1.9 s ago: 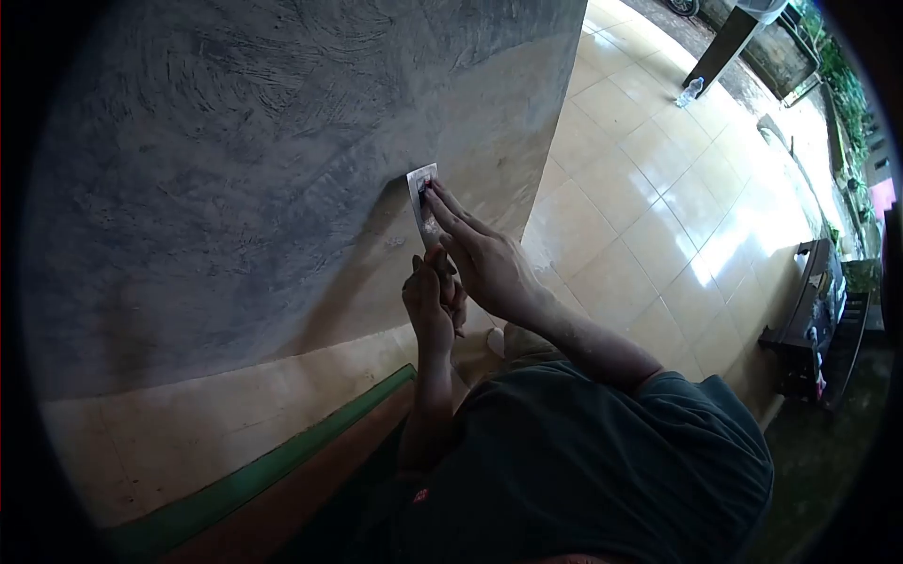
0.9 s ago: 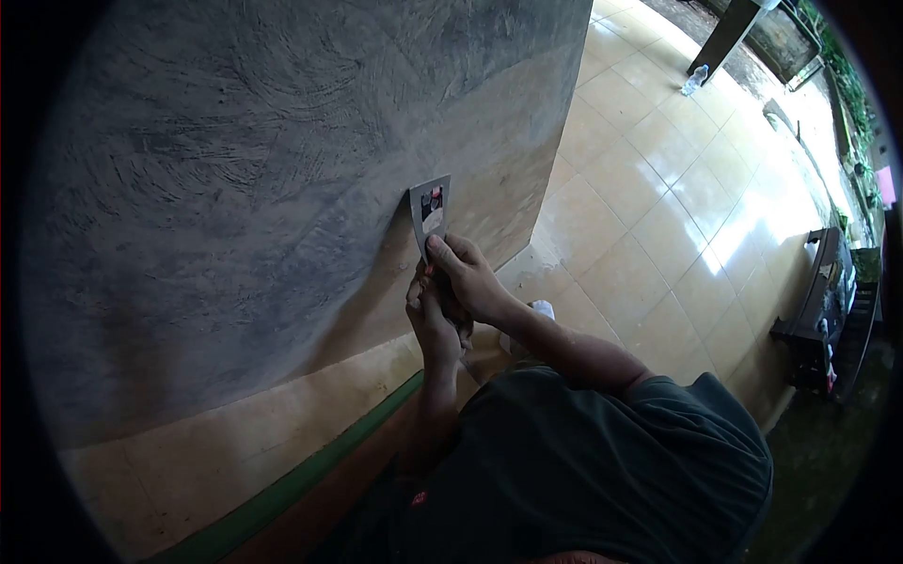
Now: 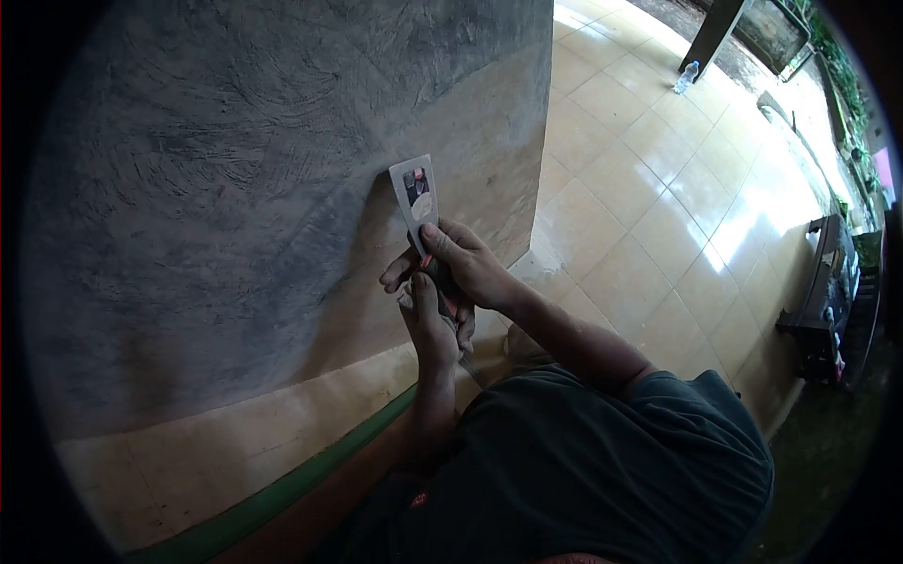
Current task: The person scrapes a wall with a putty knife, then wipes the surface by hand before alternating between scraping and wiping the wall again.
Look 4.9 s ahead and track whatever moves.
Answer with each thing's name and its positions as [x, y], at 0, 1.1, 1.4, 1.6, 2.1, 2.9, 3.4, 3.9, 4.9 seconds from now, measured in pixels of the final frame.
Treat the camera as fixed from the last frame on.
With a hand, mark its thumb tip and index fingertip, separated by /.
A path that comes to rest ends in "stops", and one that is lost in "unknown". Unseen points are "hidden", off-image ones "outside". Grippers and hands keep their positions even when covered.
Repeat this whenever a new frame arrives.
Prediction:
metal putty knife with orange and black handle: [420, 217] [416, 201] [403, 210] [407, 227] [406, 205] [403, 210] [395, 217] [400, 217] [409, 208]
left hand: [416, 278]/[438, 275] [405, 265]/[447, 257] [399, 272]/[438, 258] [411, 280]/[450, 265] [401, 267]/[447, 254] [414, 280]/[453, 268] [407, 276]/[441, 258] [409, 287]/[445, 272] [401, 272]/[454, 265]
right hand: [427, 223]/[403, 239] [405, 226]/[423, 220] [400, 232]/[417, 224] [406, 245]/[423, 231] [402, 231]/[419, 220] [406, 238]/[423, 227] [395, 249]/[420, 236] [401, 248]/[427, 235] [394, 236]/[422, 223]

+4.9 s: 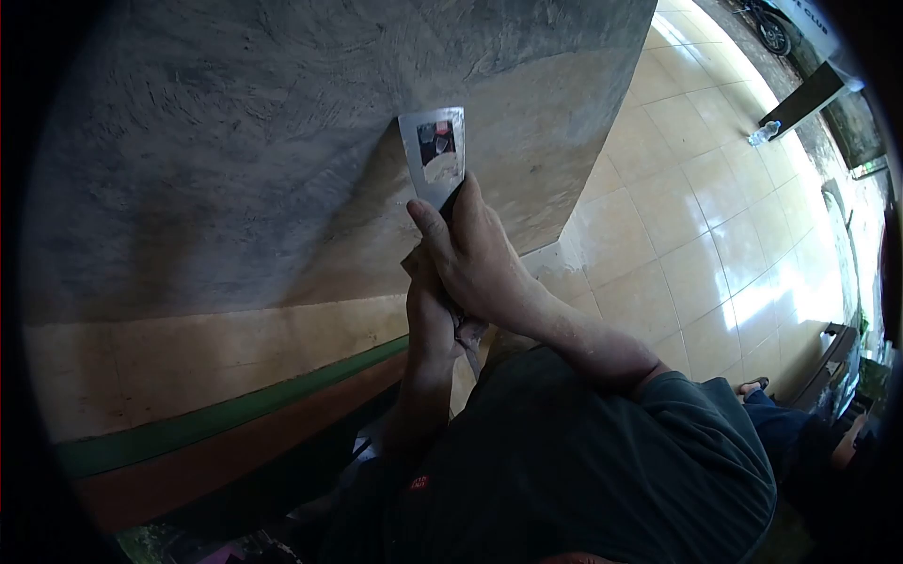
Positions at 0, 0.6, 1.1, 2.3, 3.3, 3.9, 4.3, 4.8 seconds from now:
metal putty knife with orange and black handle: [439, 178] [432, 167] [432, 182] [424, 164] [437, 127] [426, 152] [433, 136] [416, 161]
left hand: [412, 239]/[468, 247] [410, 237]/[459, 237] [416, 236]/[470, 243] [384, 279]/[421, 303] [386, 257]/[413, 286] [386, 263]/[413, 296] [373, 252]/[409, 301] [384, 262]/[416, 312]
right hand: [412, 205]/[448, 198] [415, 208]/[440, 200] [416, 208]/[442, 197] [353, 286]/[386, 261] [343, 246]/[390, 233] [329, 257]/[379, 250] [324, 234]/[375, 239] [334, 258]/[385, 265]

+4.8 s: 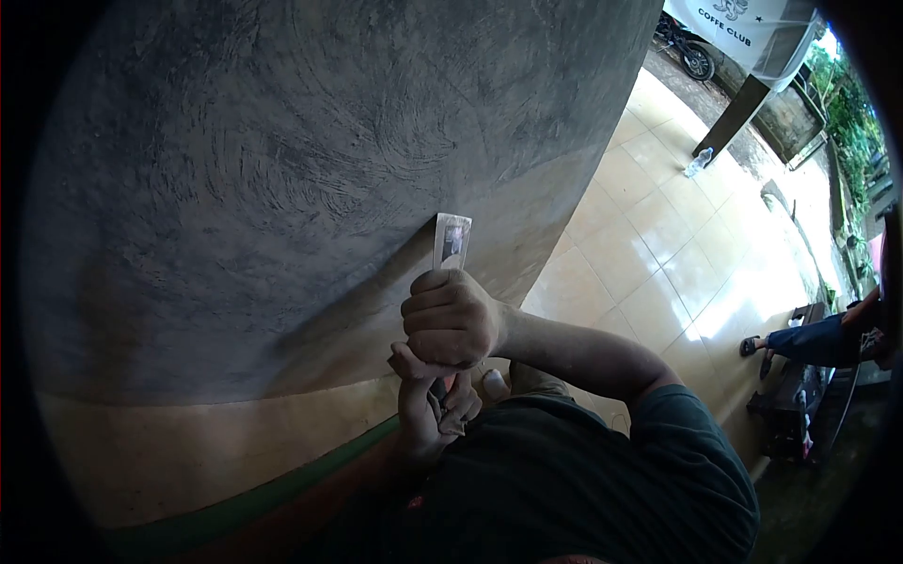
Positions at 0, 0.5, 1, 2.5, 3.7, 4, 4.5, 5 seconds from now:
metal putty knife with orange and black handle: [450, 254] [464, 230] [454, 260] [462, 252] [477, 222] [465, 237] [497, 197] [479, 229]
left hand: [420, 343]/[455, 383] [427, 327]/[463, 359] [423, 349]/[459, 373] [434, 341]/[473, 364] [455, 327]/[482, 349] [439, 340]/[469, 361] [437, 298]/[465, 326] [439, 341]/[481, 360]
right hand: [395, 343]/[439, 345] [403, 323]/[445, 323] [407, 333]/[450, 335] [417, 332]/[454, 331] [439, 317]/[465, 299] [414, 340]/[454, 317] [434, 301]/[469, 287] [443, 332]/[468, 320]

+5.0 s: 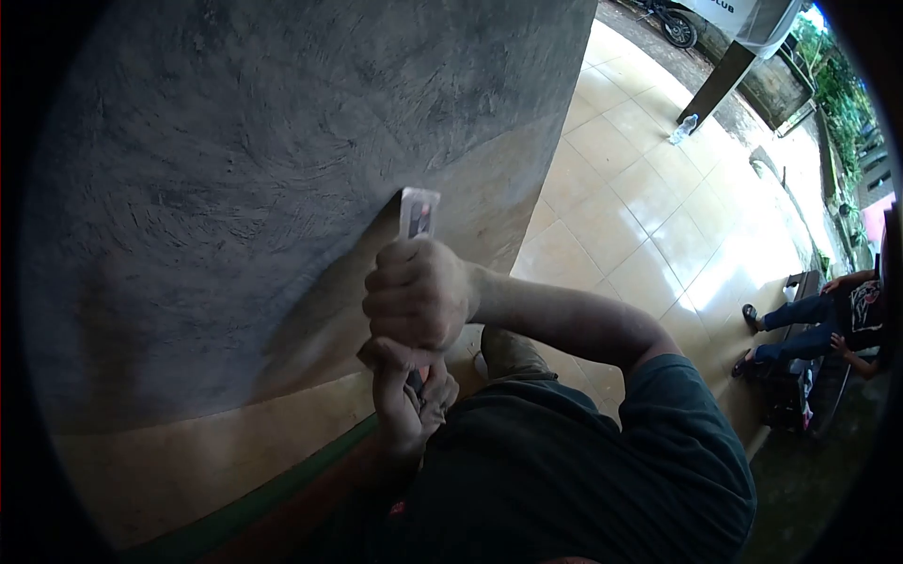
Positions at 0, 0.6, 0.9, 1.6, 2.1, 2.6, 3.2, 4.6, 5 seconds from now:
metal putty knife with orange and black handle: [418, 224] [407, 206] [416, 198] [430, 186] [403, 230] [399, 227] [420, 204] [423, 252] [398, 237]
left hand: [386, 349]/[435, 364] [374, 344]/[418, 355] [371, 336]/[417, 354] [389, 316]/[422, 346] [388, 365]/[438, 383] [397, 356]/[445, 363] [391, 338]/[430, 369] [417, 371]/[442, 378] [390, 360]/[428, 359]
right hand: [380, 344]/[410, 327] [376, 341]/[398, 315] [374, 321]/[393, 301] [384, 313]/[403, 295] [380, 352]/[400, 331] [382, 348]/[402, 326] [381, 328]/[406, 306] [381, 368]/[410, 346] [362, 343]/[403, 322]

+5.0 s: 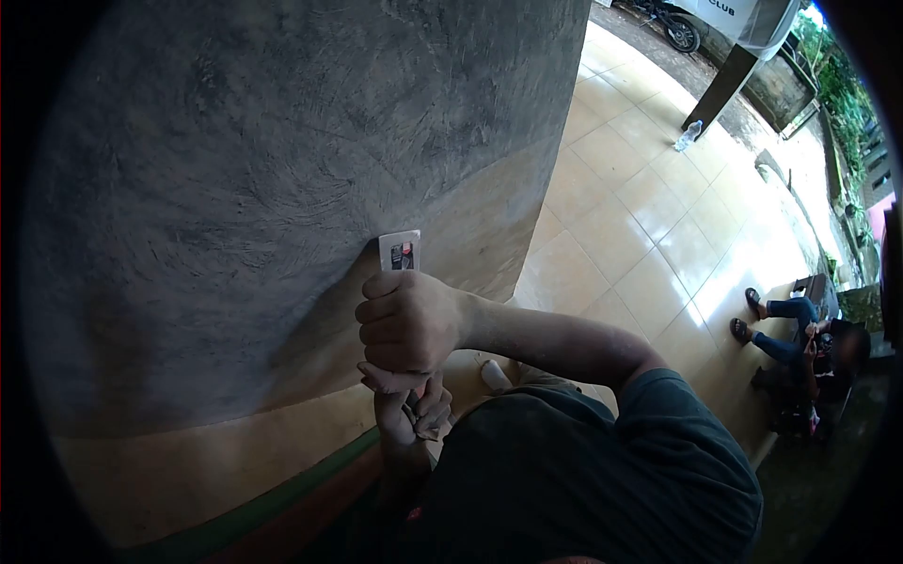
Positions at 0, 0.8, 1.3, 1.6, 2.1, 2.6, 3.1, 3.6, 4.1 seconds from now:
metal putty knife with orange and black handle: [401, 259] [402, 232] [409, 225] [444, 202] [430, 216] [432, 214] [454, 188] [421, 212] [461, 181]
left hand: [394, 373]/[430, 372] [384, 367]/[421, 374] [360, 351]/[388, 384] [396, 330]/[411, 371] [400, 343]/[429, 389] [432, 353]/[458, 398] [406, 329]/[434, 360] [393, 354]/[424, 396] [419, 319]/[441, 354]
right hand: [367, 359]/[405, 339] [363, 343]/[391, 330] [363, 330]/[388, 320] [394, 307]/[424, 296] [407, 316]/[434, 306] [423, 319]/[433, 309] [412, 294]/[437, 282] [393, 341]/[416, 316] [416, 292]/[442, 280]

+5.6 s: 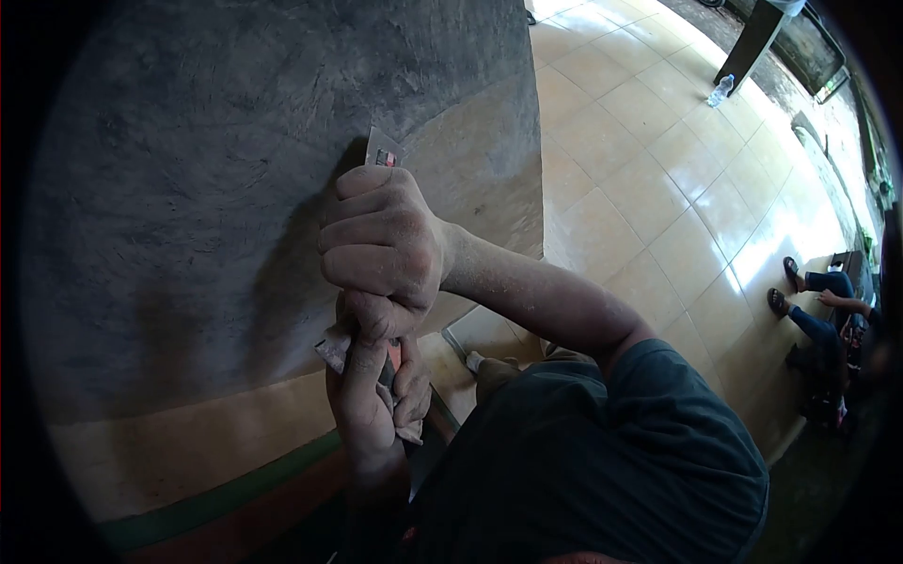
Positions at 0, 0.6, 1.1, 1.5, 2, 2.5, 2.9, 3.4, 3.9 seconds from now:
metal putty knife with orange and black handle: [382, 157] [381, 163] [442, 113] [413, 357] [335, 344] [330, 319] [382, 264] [353, 264] [354, 246]
left hand: [364, 313]/[399, 336] [346, 323]/[385, 347] [385, 255]/[411, 279] [419, 349]/[423, 364] [327, 380]/[348, 364] [315, 360]/[351, 357] [351, 338]/[384, 337] [327, 336]/[364, 372] [317, 339]/[367, 365]
right hand: [349, 291]/[365, 271] [345, 298]/[375, 268] [385, 228]/[420, 210] [417, 330]/[436, 333] [326, 364]/[295, 333] [461, 211]/[481, 162] [337, 360]/[318, 331] [296, 358]/[340, 348] [299, 350]/[344, 336]

